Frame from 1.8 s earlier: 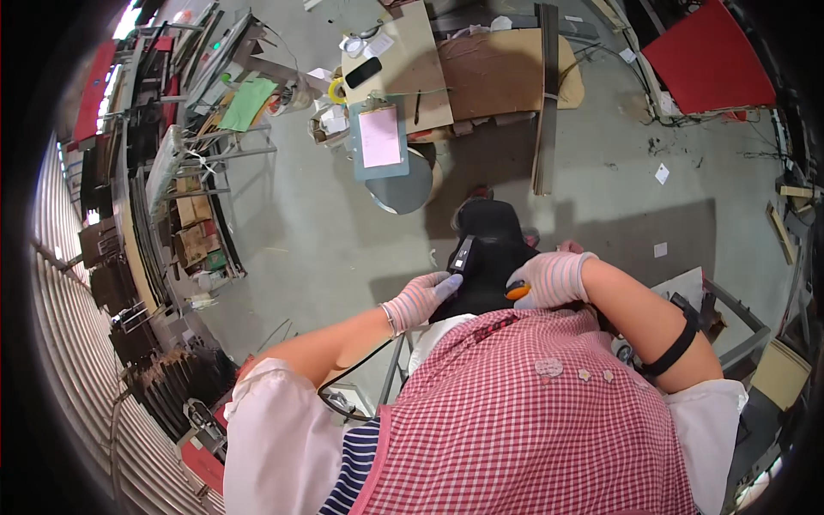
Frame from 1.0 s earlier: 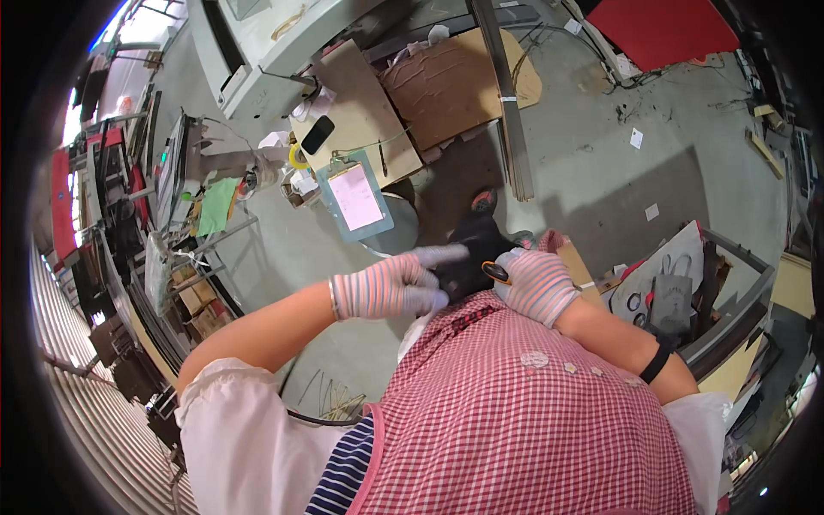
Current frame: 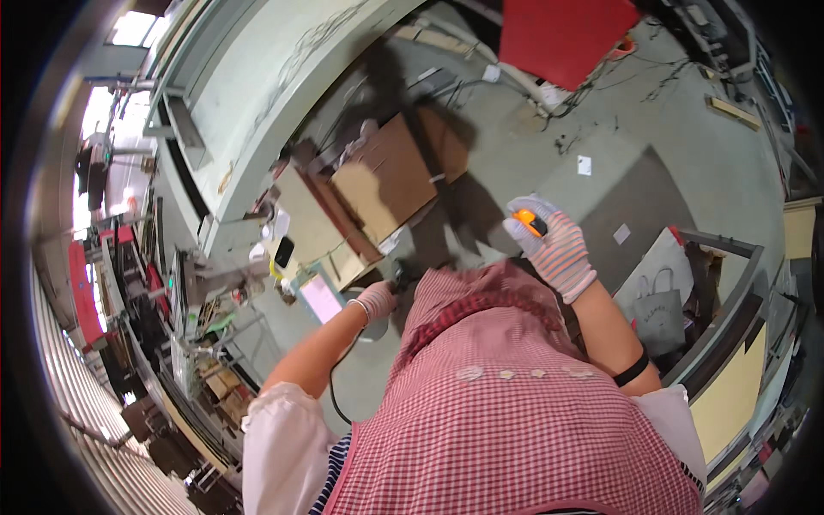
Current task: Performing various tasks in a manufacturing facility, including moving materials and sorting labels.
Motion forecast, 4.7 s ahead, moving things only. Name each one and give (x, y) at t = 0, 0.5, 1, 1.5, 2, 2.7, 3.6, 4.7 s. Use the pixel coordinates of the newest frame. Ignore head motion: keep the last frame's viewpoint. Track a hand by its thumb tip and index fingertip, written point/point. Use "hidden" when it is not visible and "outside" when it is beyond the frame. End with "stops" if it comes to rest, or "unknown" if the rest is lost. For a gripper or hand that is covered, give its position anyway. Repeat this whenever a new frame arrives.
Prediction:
orange utility knife: (529, 223) (641, 164) (656, 62) (653, 19) (646, 5) stops
left hand: (400, 299)/(397, 294) (614, 136)/(612, 149) (650, 42)/(653, 54) (654, 14)/(656, 30) (646, 8)/(647, 19) (652, 5)/(651, 12) (649, 8)/(648, 14) (659, 14)/(656, 22)
right hand: (509, 229)/(518, 209) (637, 198)/(639, 171) (662, 64)/(648, 65) (646, 17)/(647, 26) (639, 5)/(635, 10) outside/(632, 5) (633, 2)/(631, 8) (639, 7)/(639, 12)

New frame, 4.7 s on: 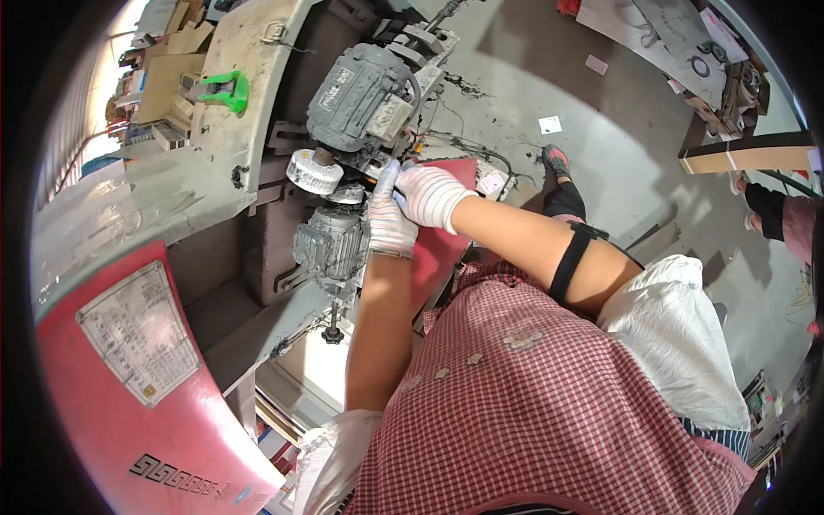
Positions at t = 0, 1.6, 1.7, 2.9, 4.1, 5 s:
orange utility knife: (377, 182) hidden hidden (507, 263) (688, 174) (634, 186)
tangled bundle of black scrap strips: (474, 148) hidden hidden hidden (587, 149) (605, 155)
left hand: (391, 164)/(407, 160) (259, 218)/(264, 210) (259, 216)/(265, 208) (465, 240)/(474, 231) (623, 154)/(620, 142) (593, 123)/(612, 125)
right hand: (403, 195)/(403, 185) (342, 204)/(325, 187) (340, 203)/(322, 185) (530, 288)/(516, 250) (690, 183)/(689, 169) (640, 180)/(629, 181)

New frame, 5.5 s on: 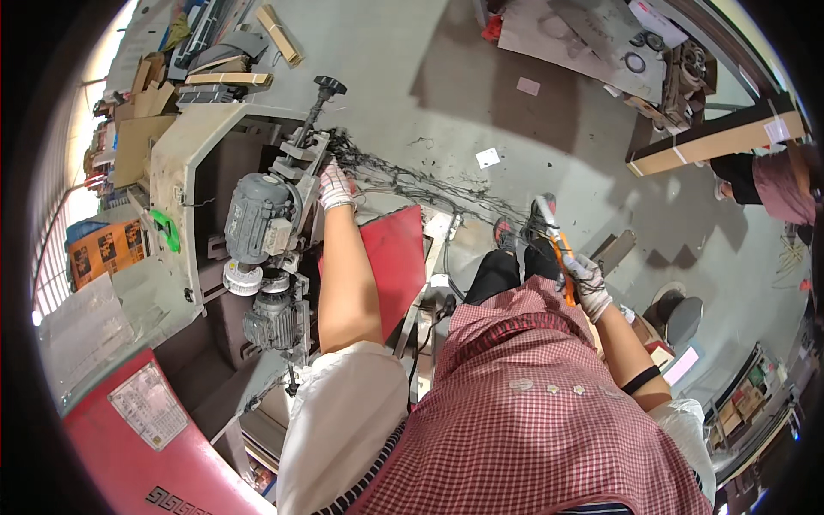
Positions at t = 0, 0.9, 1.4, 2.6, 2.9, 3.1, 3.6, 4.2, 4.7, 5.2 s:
orange utility knife: (563, 260) (755, 376) (726, 390) (776, 396) (773, 408) (774, 418) (754, 456) (717, 495) outside outside
tangled bundle of black scrap strips: (360, 162) (744, 352) (804, 325) hidden hidden hidden (767, 431) (693, 491) (670, 506) hidden
left hand: (338, 159)/(328, 163) (757, 346)/(748, 354) (814, 321)/(809, 334) unknown
right hand: (567, 257)/(562, 266) (755, 387)/(749, 377) (724, 400)/(722, 387) (772, 405)/(777, 391) (773, 411)/(775, 402) (775, 420)/(775, 412) (753, 461)/(757, 448) (717, 498)/(716, 493) outside outside

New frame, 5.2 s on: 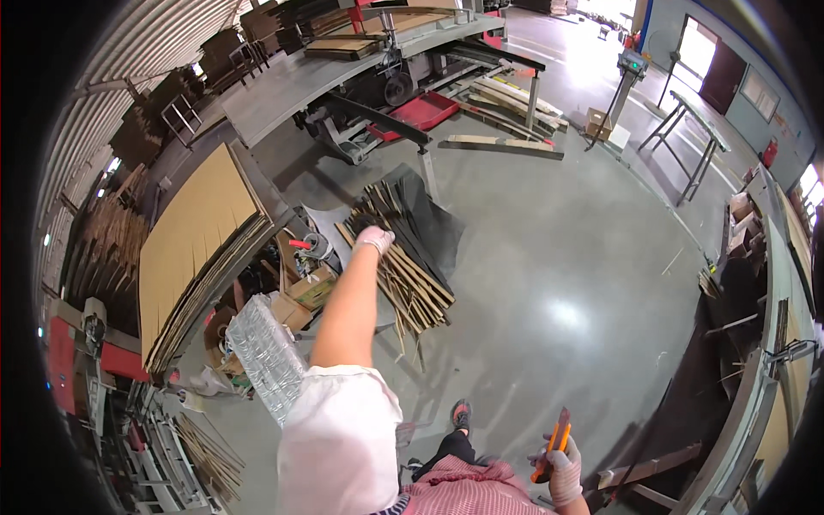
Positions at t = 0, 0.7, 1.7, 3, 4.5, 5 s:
orange utility knife: (556, 443) (511, 450) outside outside hidden hidden
left hand: (385, 236)/(373, 240) (475, 501)/(467, 492) outside outside unknown
right hand: (549, 454)/(543, 440) (523, 458)/(508, 455) outside outside unknown

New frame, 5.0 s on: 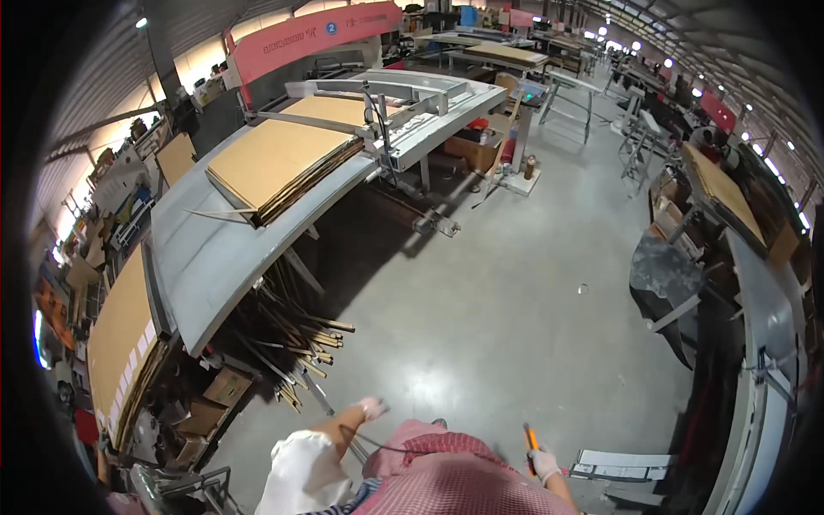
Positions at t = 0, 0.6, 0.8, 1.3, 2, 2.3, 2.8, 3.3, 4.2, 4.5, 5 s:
orange utility knife: (532, 445) (603, 278) (599, 215) (597, 174) (594, 143) (566, 114) (526, 79) (478, 67) (408, 63) stops
left hand: (399, 410)/(393, 407) (516, 274)/(512, 279) (476, 272)/(473, 277) (556, 161)/(551, 166) (580, 101)/(580, 104) (565, 94)/(565, 96) (521, 91)/(520, 93) (471, 64)/(469, 67) (409, 61)/(412, 65) (404, 62)/(406, 64) (403, 63)/(404, 64)
right hand: (539, 456)/(537, 456) (604, 279)/(602, 281) (595, 218)/(593, 218) (622, 226)/(623, 229) (600, 142)/(600, 145) (600, 153)/(596, 152) (528, 79)/(529, 80) (480, 65)/(475, 67) (410, 64)/(409, 66) stops

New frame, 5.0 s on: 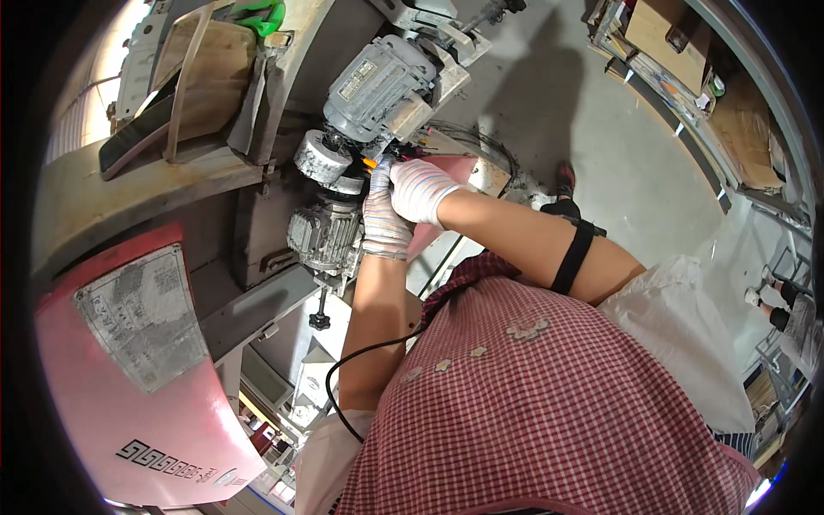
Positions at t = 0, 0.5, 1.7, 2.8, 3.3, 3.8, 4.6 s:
orange utility knife: (373, 165) (369, 165) (481, 150) (291, 192) (292, 177) (317, 170) (740, 285)
left hand: (378, 162)/(394, 162) (375, 163)/(392, 162) (436, 197)/(450, 188) (296, 177)/(301, 191) (285, 189)/(293, 175) (338, 172)/(352, 143) (579, 126)/(576, 137)
right hand: (396, 190)/(397, 188) (391, 193)/(395, 190) (480, 158)/(479, 152) (343, 218)/(336, 195) (324, 179)/(342, 139) (372, 216)/(377, 191) (735, 305)/(740, 282)

